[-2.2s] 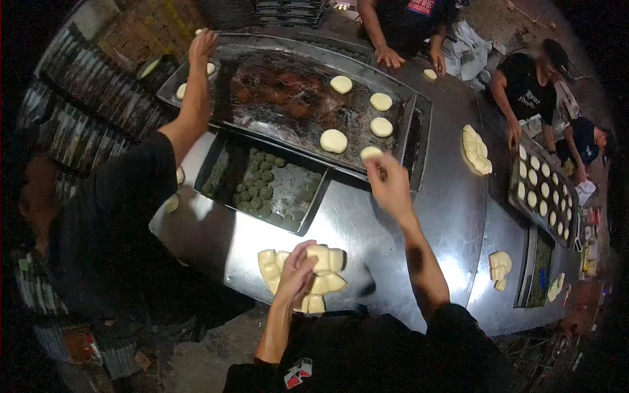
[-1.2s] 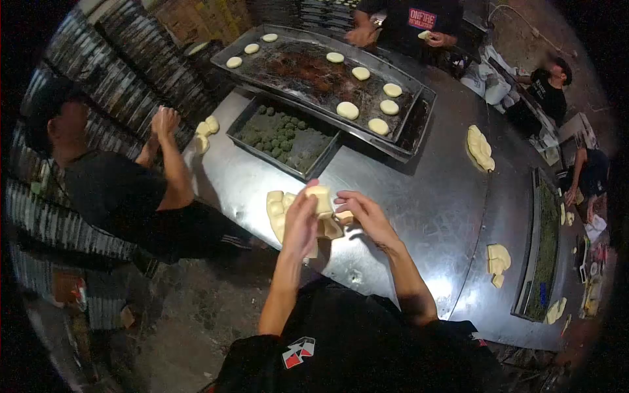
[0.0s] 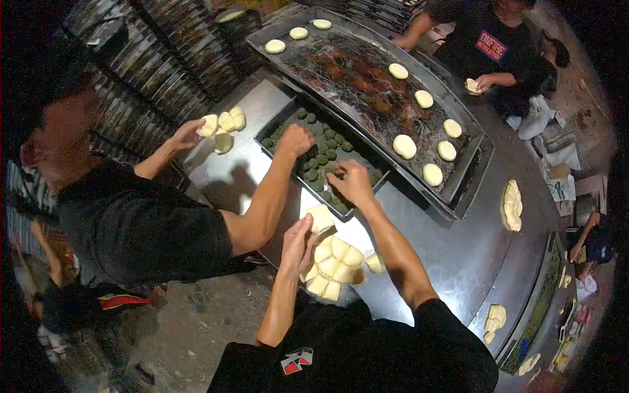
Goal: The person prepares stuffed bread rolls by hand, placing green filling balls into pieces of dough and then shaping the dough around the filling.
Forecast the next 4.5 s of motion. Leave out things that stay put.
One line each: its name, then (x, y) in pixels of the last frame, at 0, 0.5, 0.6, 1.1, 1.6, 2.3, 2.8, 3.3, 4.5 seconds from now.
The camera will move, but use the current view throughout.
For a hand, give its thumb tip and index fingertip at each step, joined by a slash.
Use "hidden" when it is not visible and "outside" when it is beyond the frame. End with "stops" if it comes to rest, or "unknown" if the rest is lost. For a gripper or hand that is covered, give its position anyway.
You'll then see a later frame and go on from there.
pale dough piece: (319, 218) (376, 250) (384, 256) (384, 269) (379, 244) (396, 260) (390, 271) (413, 267) (368, 114)
green filling ball: (336, 173) (384, 260) (394, 273) (395, 296) hidden hidden hidden hidden hidden
left hand: (309, 217)/(318, 218) (379, 256)/(385, 254) (392, 273)/(394, 268) (385, 301)/(388, 275) (391, 261)/(395, 248) (429, 288)/(428, 248) (411, 299)/(417, 287) (429, 283)/(437, 279) (374, 279)/(377, 271)
right hand: (331, 176)/(338, 166) (388, 284)/(394, 259) (394, 291)/(402, 266) (401, 299)/(405, 286) (403, 276)/(406, 264) (421, 300)/(432, 283) (419, 316)/(425, 308) (434, 309)/(441, 299) (445, 269)/(454, 268)

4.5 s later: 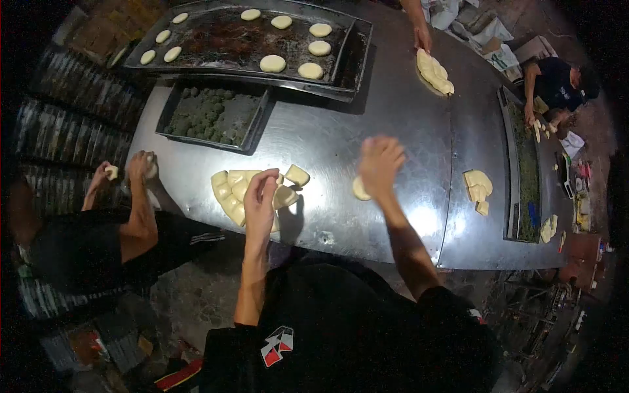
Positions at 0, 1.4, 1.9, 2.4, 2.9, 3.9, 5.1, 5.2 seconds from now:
pale dough piece: (297, 175) (223, 134) (204, 153) (194, 153) (283, 140) (328, 156) hidden hidden
green filling ball: hidden hidden hidden (208, 125) (286, 142) hidden hidden hidden
left hand: (272, 178)/(278, 172) (229, 141)/(230, 132) (210, 154)/(219, 156) (193, 155)/(208, 154) (279, 139)/(291, 139) (308, 148)/(310, 141) (239, 196)/(238, 185) (241, 195)/(242, 186)
right hand: (365, 144)/(377, 140) (244, 104)/(244, 116) (213, 128)/(219, 128) (208, 129)/(212, 119) (291, 158)/(286, 130) (323, 163)/(326, 144) (343, 161)/(354, 157) (330, 167)/(340, 164)

